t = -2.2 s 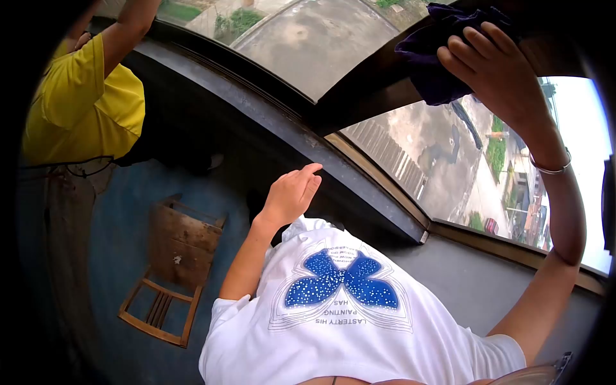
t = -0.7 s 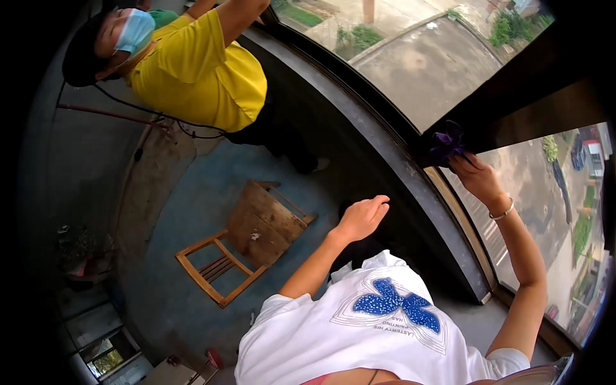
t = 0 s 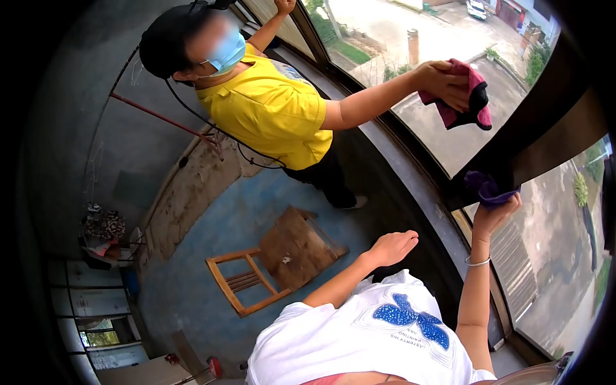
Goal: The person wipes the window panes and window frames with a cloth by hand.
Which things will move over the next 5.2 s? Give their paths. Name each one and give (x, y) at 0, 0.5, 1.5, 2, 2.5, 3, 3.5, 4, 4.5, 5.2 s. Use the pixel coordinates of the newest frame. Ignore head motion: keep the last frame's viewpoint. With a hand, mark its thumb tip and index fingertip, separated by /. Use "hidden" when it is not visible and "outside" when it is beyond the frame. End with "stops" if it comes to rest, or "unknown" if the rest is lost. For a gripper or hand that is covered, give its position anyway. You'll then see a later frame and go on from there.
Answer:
purple cloth: (489, 188) (448, 216) (457, 209) (459, 236) (444, 200) (441, 208) (482, 247) (494, 328) hidden (493, 338)
left hand: (415, 242)/(414, 236) (404, 229)/(404, 217) (451, 194)/(465, 199) (462, 222)/(465, 227) (444, 188)/(449, 184) (445, 203)/(448, 200) (486, 247)/(484, 237) (499, 256)/(501, 256) (494, 276)/(495, 274) (487, 294)/(487, 289)
right hand: (490, 191)/(508, 187) (450, 215)/(453, 209) (468, 350)/(467, 346) (473, 336)/(471, 333) (465, 334)/(464, 331) (458, 336)/(457, 333) (470, 315)/(468, 309) (503, 335)/(503, 325) unknown

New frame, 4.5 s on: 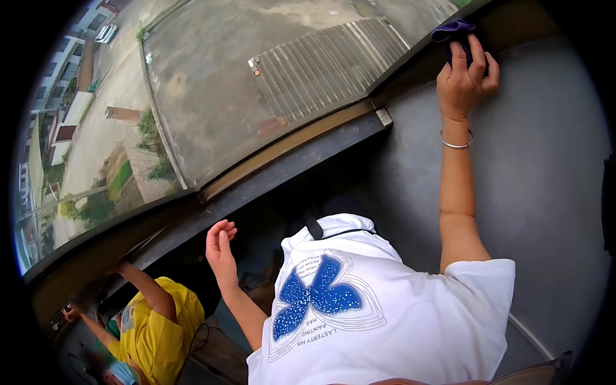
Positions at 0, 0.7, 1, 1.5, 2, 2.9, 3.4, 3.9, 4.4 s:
purple cloth: (454, 37) (365, 139) (380, 176) (378, 126) (309, 148) (291, 203) (306, 177) (357, 126) (350, 110)
left hand: (222, 231)/(226, 221) (239, 242)/(241, 231) (233, 244)/(234, 234) (237, 251)/(238, 240) (232, 268)/(233, 258) (149, 274)/(142, 266) (85, 280)/(72, 291) (84, 264)/(77, 286) (86, 266)/(78, 284)
right hand: (456, 56)/(450, 44) (373, 128)/(368, 121) (378, 164)/(372, 164) (378, 130)/(383, 120) (305, 165)/(305, 149) (291, 197)/(289, 195) (335, 162)/(315, 162) (380, 107)/(364, 105) (337, 115)/(350, 108)

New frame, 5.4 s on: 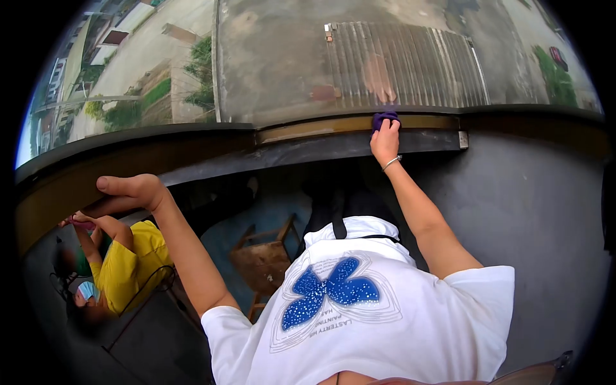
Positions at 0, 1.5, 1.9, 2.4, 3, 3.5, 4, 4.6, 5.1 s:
purple cloth: (386, 119) (342, 122) (281, 133) (322, 127) (271, 153) (247, 130) (249, 142) (299, 139) (223, 151)
left hand: (99, 175)/(78, 197) (95, 163)/(74, 185) (97, 160)/(78, 177) (99, 160)/(80, 179) (101, 159)/(78, 181) (88, 161)/(70, 184) (80, 187)/(64, 204) (74, 205)/(60, 217) (69, 202)/(59, 213)
right hand: (374, 132)/(381, 121) (357, 130)/(343, 122) (301, 135)/(285, 132) (338, 133)/(322, 127) (278, 150)/(271, 151) (260, 139)/(247, 135) (264, 148)/(250, 146) (315, 147)/(298, 145) (232, 157)/(223, 156)

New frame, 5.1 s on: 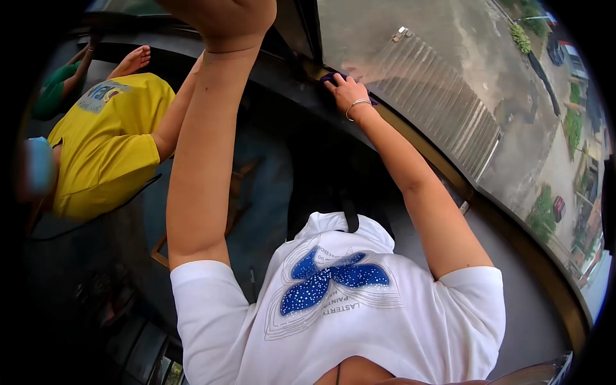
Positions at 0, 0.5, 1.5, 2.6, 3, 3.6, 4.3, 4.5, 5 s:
purple cloth: (334, 82) (412, 142) (350, 94) (448, 186) (456, 201) (446, 199) (414, 163) (362, 120) (310, 90)
right hand: (340, 96)/(328, 85) (413, 160)/(405, 142) (355, 110)/(344, 94) (452, 194)/(458, 182) (463, 204)/(469, 202) (456, 204)/(464, 204) (413, 164)/(423, 165) (360, 126)/(370, 122) (314, 97)/(320, 79)

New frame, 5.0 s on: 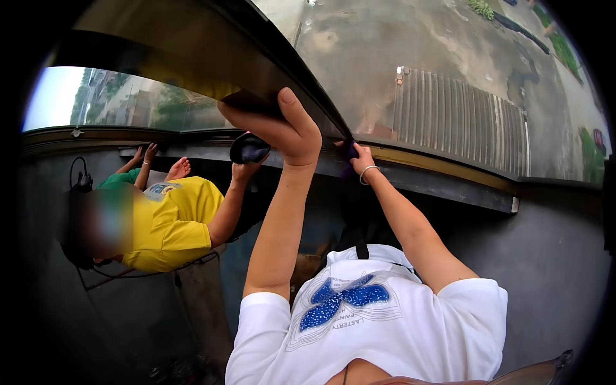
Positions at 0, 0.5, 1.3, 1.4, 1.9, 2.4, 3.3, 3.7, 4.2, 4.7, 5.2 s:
purple cloth: (348, 156) (348, 159) (384, 219) (387, 214) (386, 214) (206, 44) hidden hidden hidden (284, 142) (339, 146)
left hand: (287, 91)/(215, 98) (295, 95)/(224, 96) (334, 206)/(367, 173) (359, 209)/(382, 194) (343, 239)/(353, 235) (341, 216)/(350, 213) (321, 191)/(330, 190) (291, 188)/(298, 187) (272, 207)/(278, 206) (253, 221)/(258, 219) (261, 240)/(265, 238)
right hand: (354, 160)/(353, 144) (347, 156)/(347, 142) (418, 227)/(395, 166) (417, 218)/(395, 163) (385, 217)/(379, 199) (254, 115)/(172, 83) unknown

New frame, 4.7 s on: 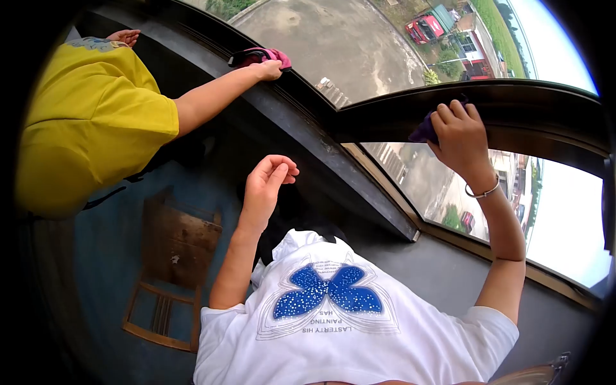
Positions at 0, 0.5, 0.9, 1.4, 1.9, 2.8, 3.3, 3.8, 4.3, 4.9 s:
purple cloth: (430, 127) (333, 127) (318, 129) (380, 191) (376, 166) (458, 139) (514, 136) hidden hidden hidden
left hand: (285, 164)/(293, 165) (234, 192)/(240, 191) (263, 199)/(269, 197) (345, 204)/(348, 203) (352, 217)/(354, 215) (365, 213)/(364, 210) (412, 176)/(412, 166) (495, 149)/(525, 117) (492, 175)/(518, 148) (491, 197)/(514, 184)
right hand: (434, 134)/(438, 121) (334, 137)/(334, 134) (317, 136)/(320, 134) (384, 187)/(373, 184) (382, 165)/(370, 156) (441, 149)/(471, 136) (494, 138)/(531, 136) unknown

